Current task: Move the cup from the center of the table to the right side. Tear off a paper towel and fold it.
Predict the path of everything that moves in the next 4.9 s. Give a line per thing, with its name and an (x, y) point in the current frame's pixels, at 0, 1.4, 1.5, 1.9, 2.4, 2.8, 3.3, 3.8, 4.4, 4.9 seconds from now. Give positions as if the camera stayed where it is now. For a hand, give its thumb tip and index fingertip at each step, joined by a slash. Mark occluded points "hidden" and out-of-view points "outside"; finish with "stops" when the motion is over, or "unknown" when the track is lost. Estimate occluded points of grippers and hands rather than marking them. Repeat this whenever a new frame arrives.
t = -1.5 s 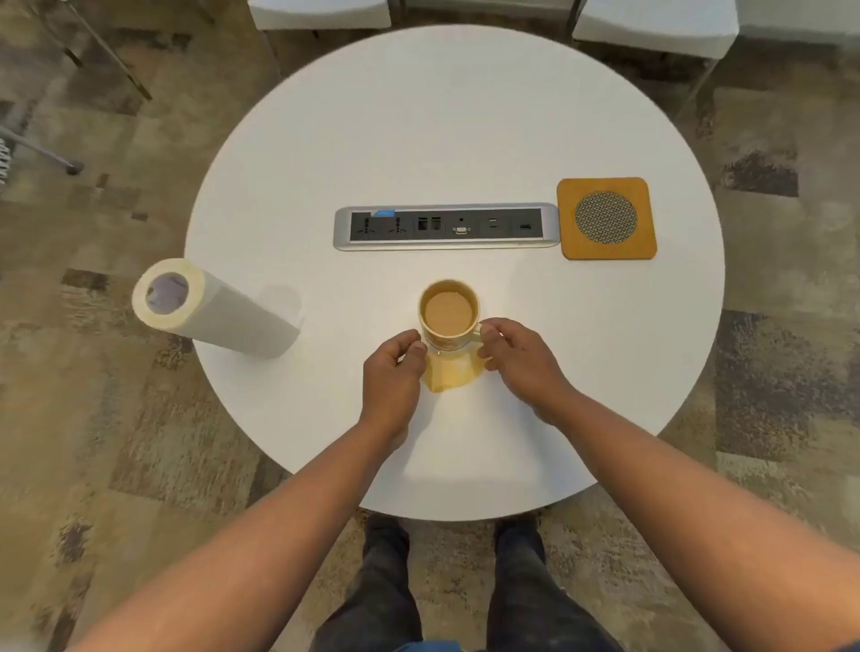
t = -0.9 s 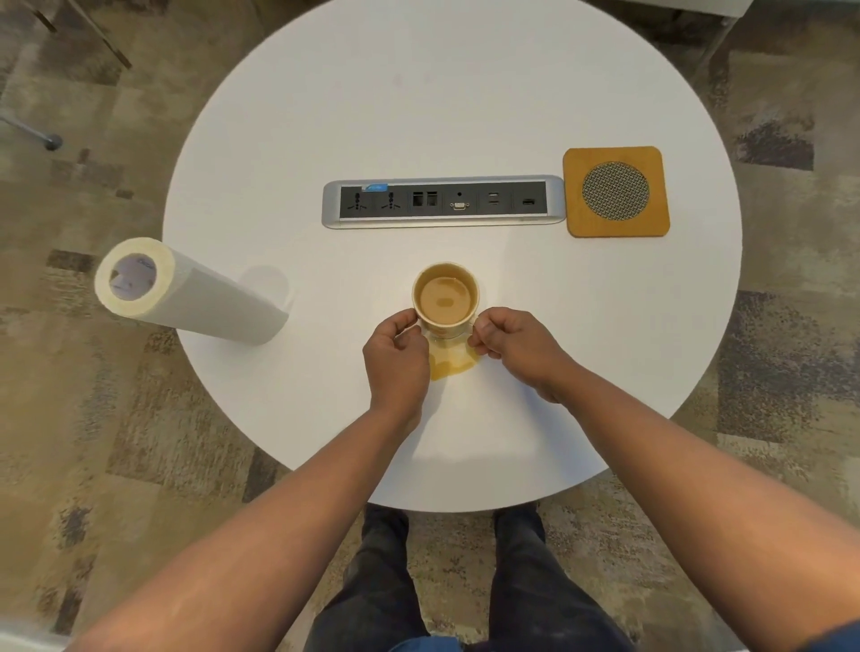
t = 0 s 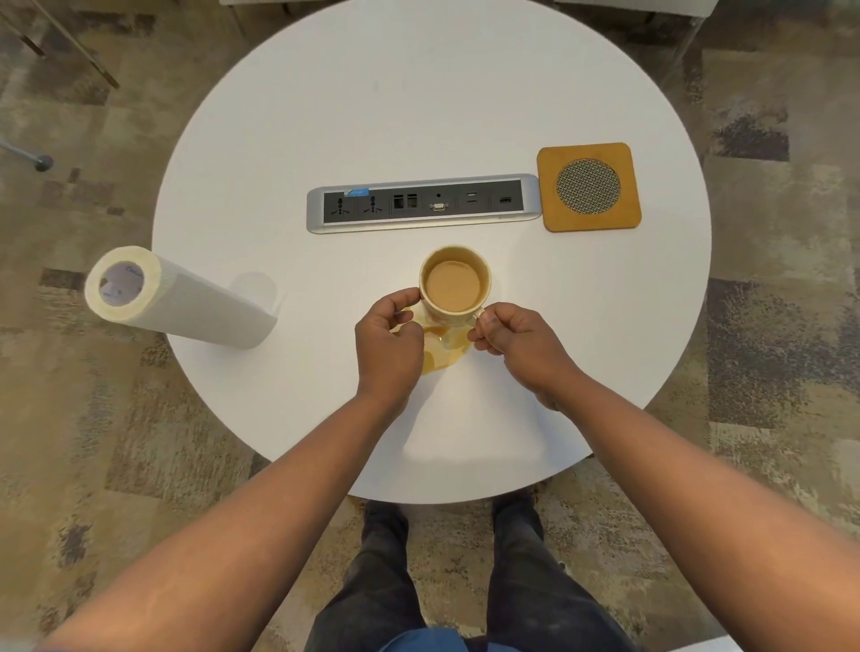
mug with red hearts: (454, 286) (644, 293) (645, 293) (645, 294) (638, 299) stops
paper towel roll: (179, 298) (179, 298) (179, 298) (179, 298) (179, 298) (179, 298) (230, 299) (221, 295) (203, 305) (194, 309)
paper towel sheet: hidden hidden hidden hidden hidden hidden hidden (219, 321) (257, 313) (264, 307)
left hand: (407, 333)/(417, 295) (571, 317)/(609, 281) (572, 317)/(610, 282) (571, 322)/(600, 286) (468, 334)/(478, 328) (286, 330)/(297, 321) (108, 274)/(109, 216) (123, 275)/(133, 251) (107, 288)/(122, 271) (90, 272)/(89, 244)
right hand: (485, 316)/(477, 338) (651, 332)/(638, 338) (653, 332)/(639, 339) (656, 330)/(645, 333) (540, 337)/(537, 329) (321, 347)/(316, 327) (193, 326)/(195, 257) (245, 303)/(229, 306) (330, 267)/(308, 271) (329, 245)/(323, 250)

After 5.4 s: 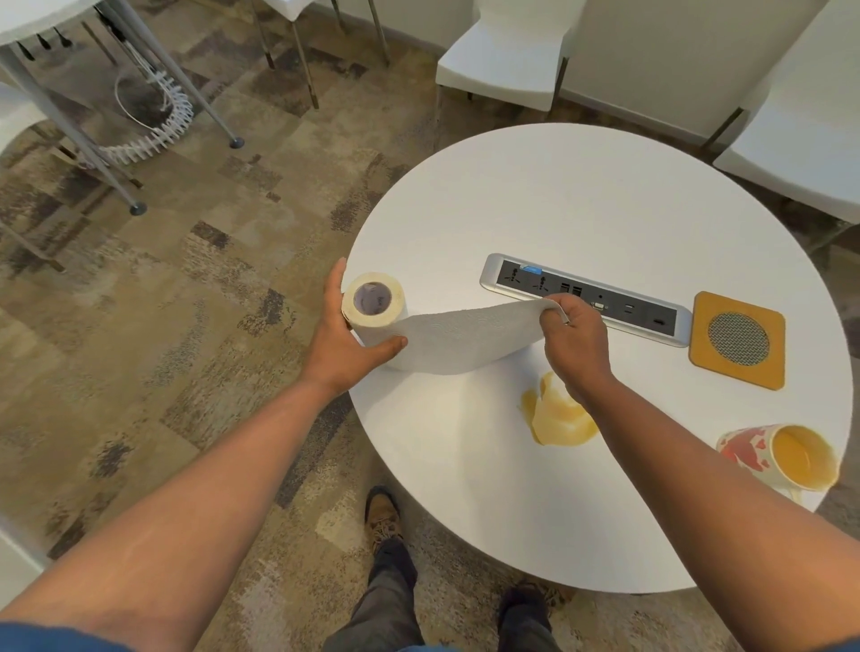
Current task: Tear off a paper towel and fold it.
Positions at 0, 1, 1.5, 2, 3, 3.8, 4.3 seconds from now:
paper towel roll: (378, 317) (387, 345) (392, 349) (396, 364) (391, 376) (392, 357) (382, 344)
paper towel sheet: (470, 337) (489, 352) (488, 358) (490, 367) (486, 378) (502, 360) (500, 372)
left hand: (405, 343)/(355, 267) (414, 290)/(420, 278) (423, 288)/(427, 281) (423, 299)/(441, 289) (422, 283)/(437, 286) (390, 264)/(410, 272) (369, 246)/(397, 261)
right hand: (551, 313)/(533, 308) (582, 286)/(563, 287) (574, 298)/(557, 301) (567, 297)/(547, 295) (555, 309)/(539, 309) (569, 304)/(556, 303) (552, 336)/(539, 323)

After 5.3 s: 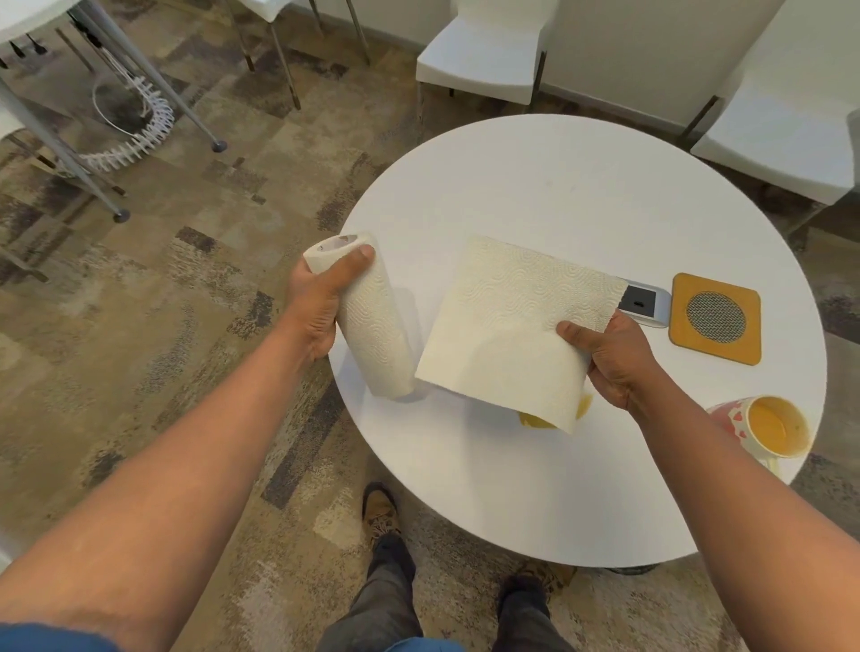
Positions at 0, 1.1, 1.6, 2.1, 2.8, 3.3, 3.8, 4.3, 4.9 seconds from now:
paper towel roll: (365, 317) (366, 292) stops
paper towel sheet: (517, 332) (541, 348) (570, 355) (536, 374) (558, 399) (563, 407) stops
left hand: (370, 256)/(355, 248) (396, 280)/(343, 254) (435, 326)/(373, 328) (554, 356)/(537, 337) (571, 365)/(563, 358) (575, 352)/(551, 362) (573, 359)/(544, 366) (570, 361)/(554, 362) (563, 370)/(556, 360)
right hand: (559, 331)/(563, 304) (568, 340)/(575, 317) (574, 339)/(578, 315) (541, 366)/(533, 332) (608, 377)/(614, 349) (609, 382)/(621, 363) (600, 379)/(610, 366) (603, 376)/(615, 367) (602, 386)/(616, 367)

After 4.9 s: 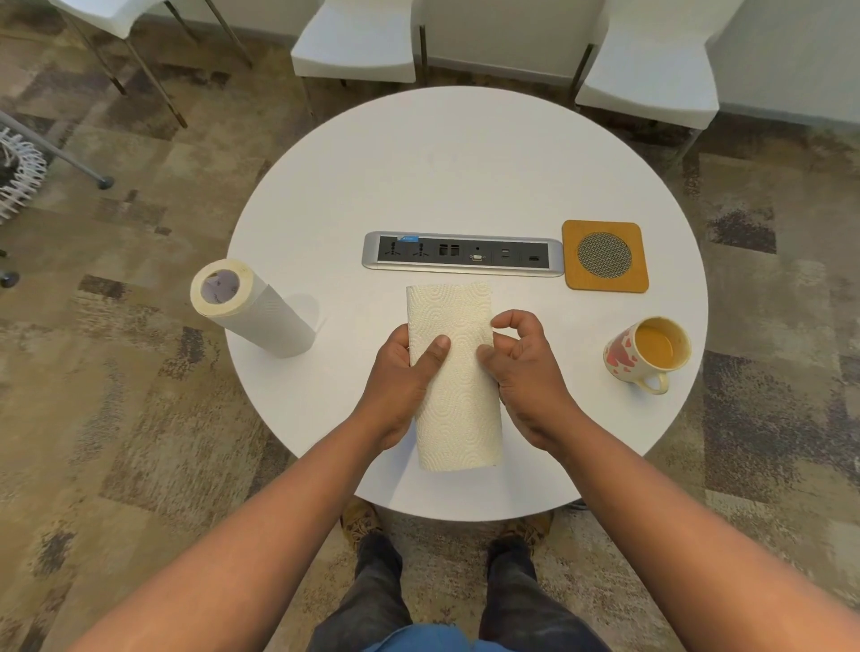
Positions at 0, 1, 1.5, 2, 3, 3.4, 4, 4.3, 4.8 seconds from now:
paper towel sheet: (454, 375) (457, 391) (460, 392) (468, 392) (482, 384) (492, 373) (510, 359) (495, 365) (478, 365)
left hand: (445, 340)/(442, 331) (454, 363)/(449, 339) (452, 361)/(448, 348) (437, 354)/(439, 344) (448, 381)/(455, 348) (451, 401)/(460, 358) (439, 407)/(448, 391) (417, 371)/(425, 351) (436, 370)/(435, 348)
right hand: (482, 346)/(491, 325) (499, 341)/(488, 300) (477, 354)/(477, 332) (489, 349)/(493, 328) (503, 342)/(508, 323) (514, 330)/(522, 314) (536, 326)/(547, 312) (538, 353)/(552, 328) (522, 378)/(521, 349)

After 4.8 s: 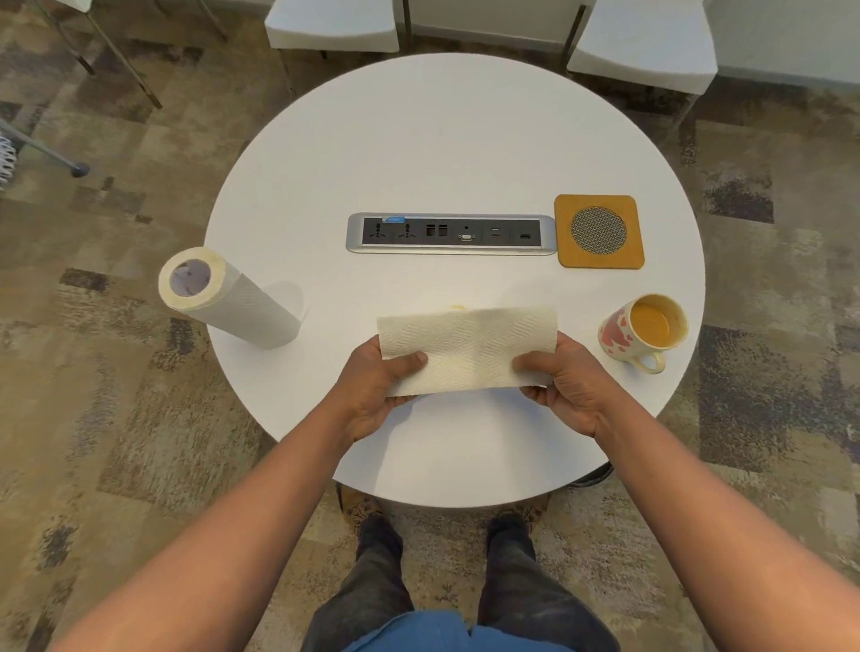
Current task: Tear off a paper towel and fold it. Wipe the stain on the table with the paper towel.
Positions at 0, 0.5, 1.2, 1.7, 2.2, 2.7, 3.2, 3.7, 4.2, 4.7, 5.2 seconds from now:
paper towel sheet: (468, 351) (469, 351) (480, 298) (486, 295) (454, 318) (459, 342) (461, 361) (464, 368) (454, 364) (440, 362) (421, 371)
left hand: (424, 358)/(422, 334) (432, 342)/(444, 331) (370, 348)/(378, 329) (375, 350)/(378, 326) stops
right hand: (513, 363)/(513, 333) (490, 346)/(473, 319) (506, 324)/(503, 321) (487, 313)/(481, 294) (441, 337)/(423, 320) (447, 365)/(424, 348) (453, 388)/(433, 363) (442, 370)/(512, 349) (434, 372)/(485, 343) (452, 387)/(446, 363) (455, 375)/(429, 354)

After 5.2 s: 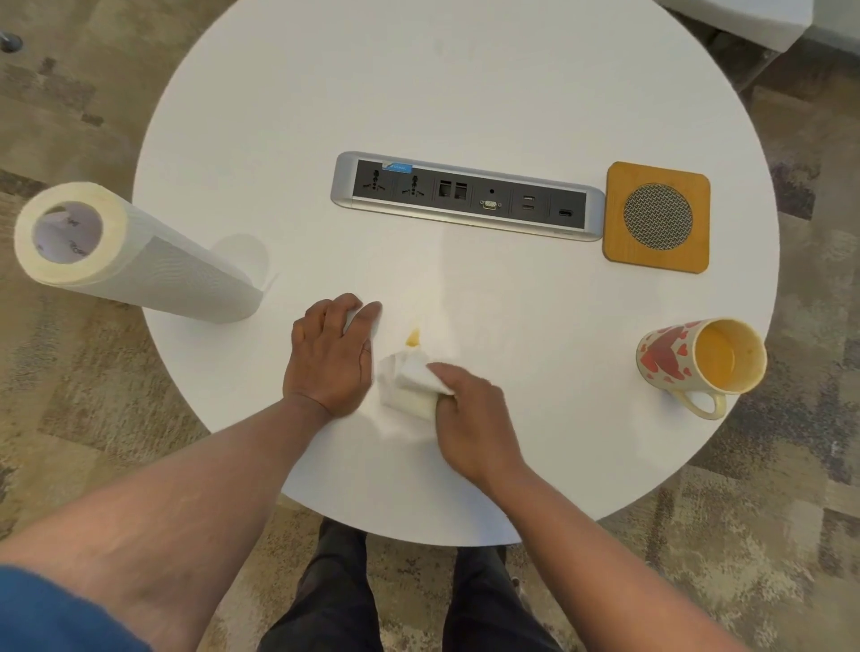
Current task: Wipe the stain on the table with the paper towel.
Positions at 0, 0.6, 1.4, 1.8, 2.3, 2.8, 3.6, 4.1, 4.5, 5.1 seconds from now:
paper towel sheet: (414, 383) (483, 284) (456, 275) (409, 350) (454, 399) (451, 400) (464, 383) (507, 371) (515, 363) (521, 347)
right hand: (458, 394)/(427, 360) (509, 318)/(500, 309) (455, 302)/(428, 278) (438, 377)/(395, 365) (487, 424)/(445, 415) (482, 422)/(460, 383) (464, 385)/(463, 371) (499, 368)/(501, 353) (510, 390)/(502, 367) (531, 353)/(527, 327)

